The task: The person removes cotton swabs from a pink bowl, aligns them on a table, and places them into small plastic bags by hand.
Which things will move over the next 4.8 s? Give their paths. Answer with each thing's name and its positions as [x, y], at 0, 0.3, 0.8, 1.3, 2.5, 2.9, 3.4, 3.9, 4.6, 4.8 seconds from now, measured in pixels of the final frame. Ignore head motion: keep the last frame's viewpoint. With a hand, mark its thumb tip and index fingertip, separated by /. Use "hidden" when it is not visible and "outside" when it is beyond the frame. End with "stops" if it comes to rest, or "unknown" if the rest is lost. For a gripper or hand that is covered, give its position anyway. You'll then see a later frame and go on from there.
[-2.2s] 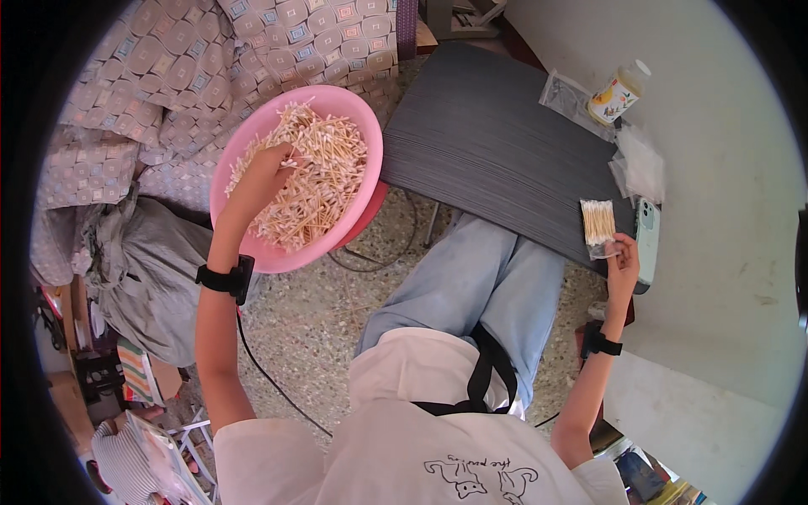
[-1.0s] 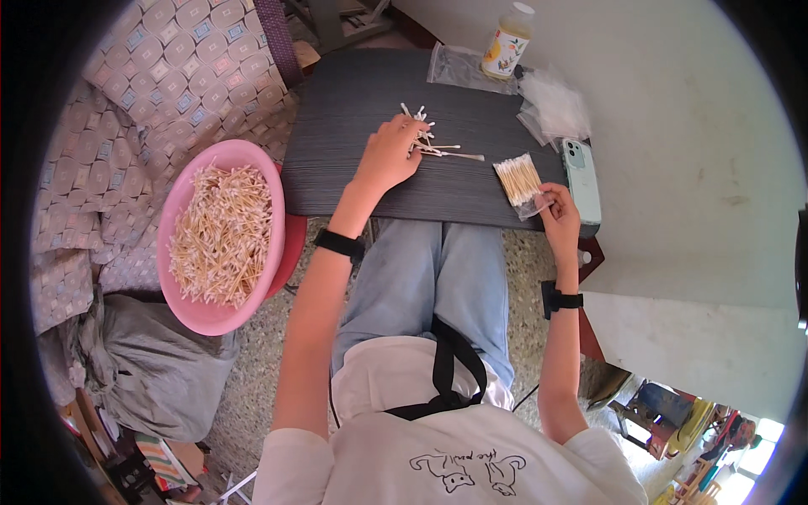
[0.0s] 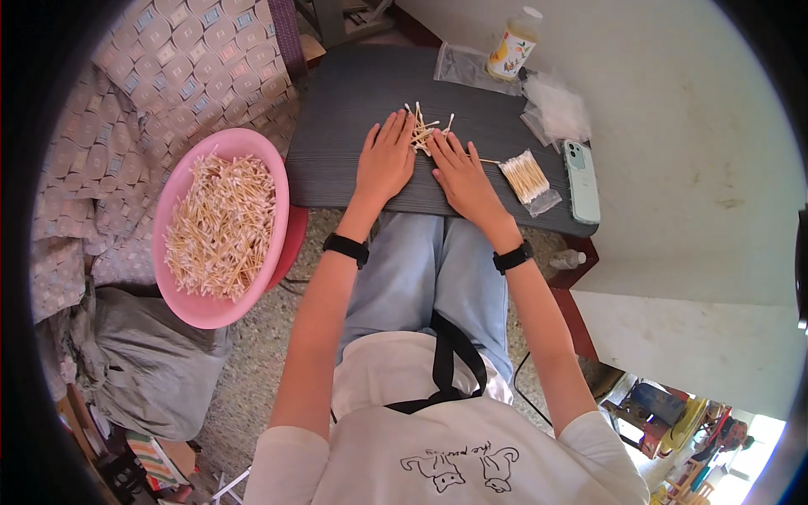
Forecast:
small bundle of cotton swabs: hidden hidden [438, 151] [443, 165] [447, 170] [452, 173] [456, 180] [458, 183] [454, 182] [451, 180]
left hand: [409, 145]/[412, 115] [414, 143]/[422, 117] [407, 147]/[412, 121] [403, 140]/[402, 115] [430, 196]/[435, 161] [435, 187]/[442, 163] [434, 195]/[449, 174] [432, 187]/[451, 170] [435, 183]/[445, 157] [435, 170]/[439, 144]
right hand: [435, 171]/[429, 140] [438, 173]/[438, 149] [434, 153]/[438, 148] [459, 175]/[459, 170] [442, 185]/[439, 171] [459, 193]/[458, 177] [472, 191]/[471, 169] [483, 184]/[480, 173] [485, 174]/[475, 157] [473, 172]/[464, 152]

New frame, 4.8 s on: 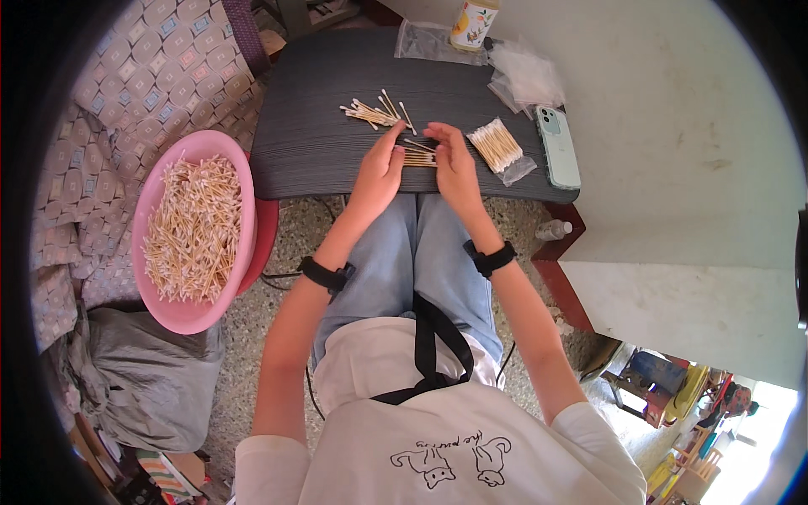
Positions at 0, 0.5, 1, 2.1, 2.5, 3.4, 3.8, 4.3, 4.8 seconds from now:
small bundle of cotton swabs: [419, 157] [420, 159] [413, 159] [412, 156] [411, 160] [420, 173] [455, 215] [527, 184] [516, 176]
left hand: [401, 148]/[404, 121] [404, 146]/[403, 118] [402, 168]/[400, 130] [402, 164]/[403, 153] [402, 161]/[399, 156] [406, 172]/[404, 164] [447, 210]/[451, 212] [505, 194]/[501, 172] [503, 184]/[501, 178]
right hand: [442, 146]/[430, 127] [437, 142]/[430, 117] [447, 153]/[445, 123] [423, 165]/[418, 151] [422, 163]/[422, 159] [436, 182]/[435, 170] [465, 234]/[466, 218] [535, 199]/[531, 199] [520, 188]/[515, 184]

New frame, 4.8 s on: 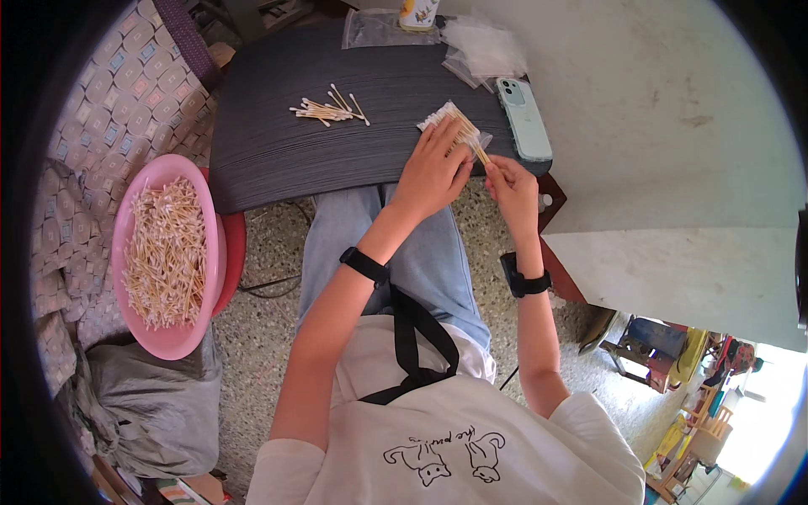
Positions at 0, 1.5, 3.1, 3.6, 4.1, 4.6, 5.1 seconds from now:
right hand: [486, 165]/[482, 161] [482, 150]/[487, 146] [468, 148]/[473, 132] [474, 149]/[476, 144] [473, 151]/[471, 132] [472, 143]/[475, 146] [470, 136]/[473, 138]

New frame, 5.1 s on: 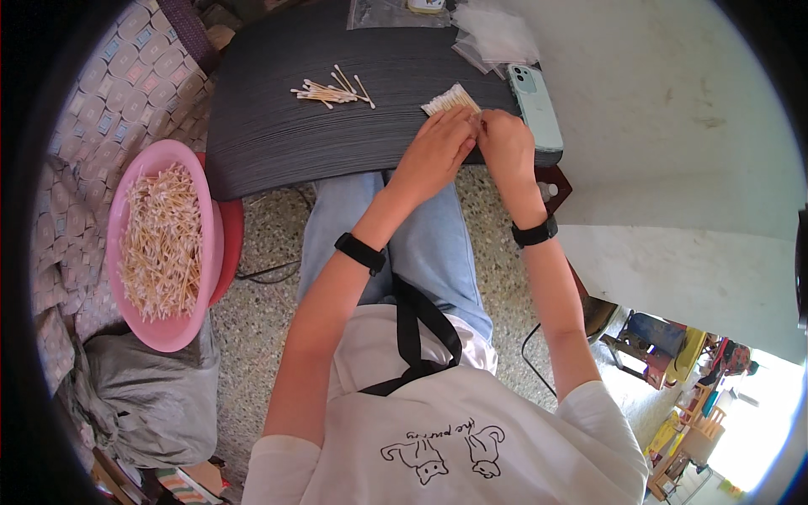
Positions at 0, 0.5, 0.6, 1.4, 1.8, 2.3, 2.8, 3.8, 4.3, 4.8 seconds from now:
small plastic bag of cotton swabs: [456, 110] [458, 111] [459, 111] [459, 110] [459, 111] [456, 111] [469, 119] [428, 129] stops
left hand: [473, 139]/[471, 129] [474, 141]/[469, 132] [474, 142]/[470, 133] [474, 141]/[468, 134] [476, 146]/[470, 135] [475, 142]/[468, 136] [458, 130]/[449, 106] [422, 115]/[421, 111] [413, 112]/[420, 111] [416, 105]/[420, 117]
right hand: [478, 121]/[481, 125] [488, 137]/[496, 138] [494, 145]/[501, 146] [498, 142]/[503, 145] [483, 132]/[489, 132] [477, 130]/[479, 108] [501, 119]/[490, 109] [431, 120]/[427, 110] [444, 114]/[430, 110] [444, 110]/[432, 110]

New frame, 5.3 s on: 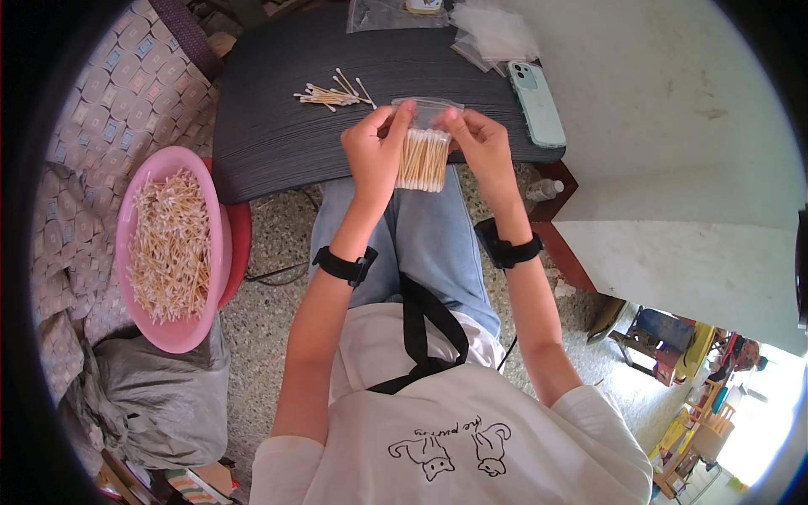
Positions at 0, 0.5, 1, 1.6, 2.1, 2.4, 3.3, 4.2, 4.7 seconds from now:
small plastic bag of cotton swabs: [423, 149] [475, 98] [480, 105] stops
small bundle of cotton swabs: hidden hidden hidden hidden hidden [360, 115] [364, 133] [377, 132] [375, 132]
left hand: [412, 103]/[410, 111] [366, 99]/[384, 102] [312, 110]/[306, 82] [329, 126]/[328, 96] [326, 123]/[305, 93] [321, 118]/[304, 92] [348, 140]/[348, 123] [348, 140]/[349, 133] [364, 139]/[355, 110]
right hand: [443, 112]/[439, 121] [496, 101]/[493, 103] [396, 120]/[396, 107] [347, 119]/[340, 102] [350, 106]/[351, 103] [382, 117]/[384, 110] [387, 136]/[384, 131] [397, 124]/[396, 120] [388, 123]/[387, 120]

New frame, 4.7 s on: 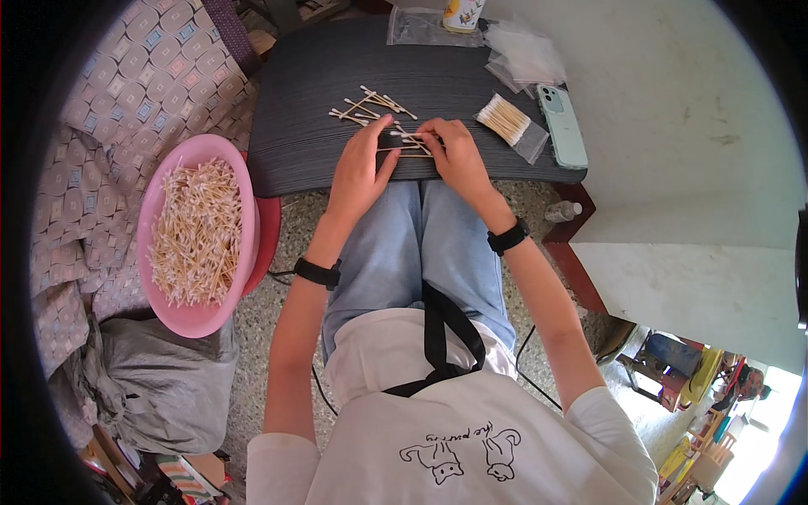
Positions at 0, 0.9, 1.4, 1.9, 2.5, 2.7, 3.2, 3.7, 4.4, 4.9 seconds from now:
left hand: [399, 150]/[393, 120] [396, 155]/[399, 139] [387, 143]/[388, 133] [395, 165]/[397, 137] [400, 173]/[392, 131] [397, 163]/[381, 124] [402, 156]/[393, 121] [382, 139]/[378, 123] [400, 148]/[392, 122] [398, 157]/[401, 136]
right hand: [422, 136]/[421, 133] [427, 141]/[426, 135] [417, 145]/[417, 141] [424, 153]/[416, 144] [415, 165]/[406, 143] [427, 152]/[421, 126] [425, 153]/[416, 124] [427, 149]/[419, 118] [428, 151]/[429, 115] [421, 156]/[412, 137]

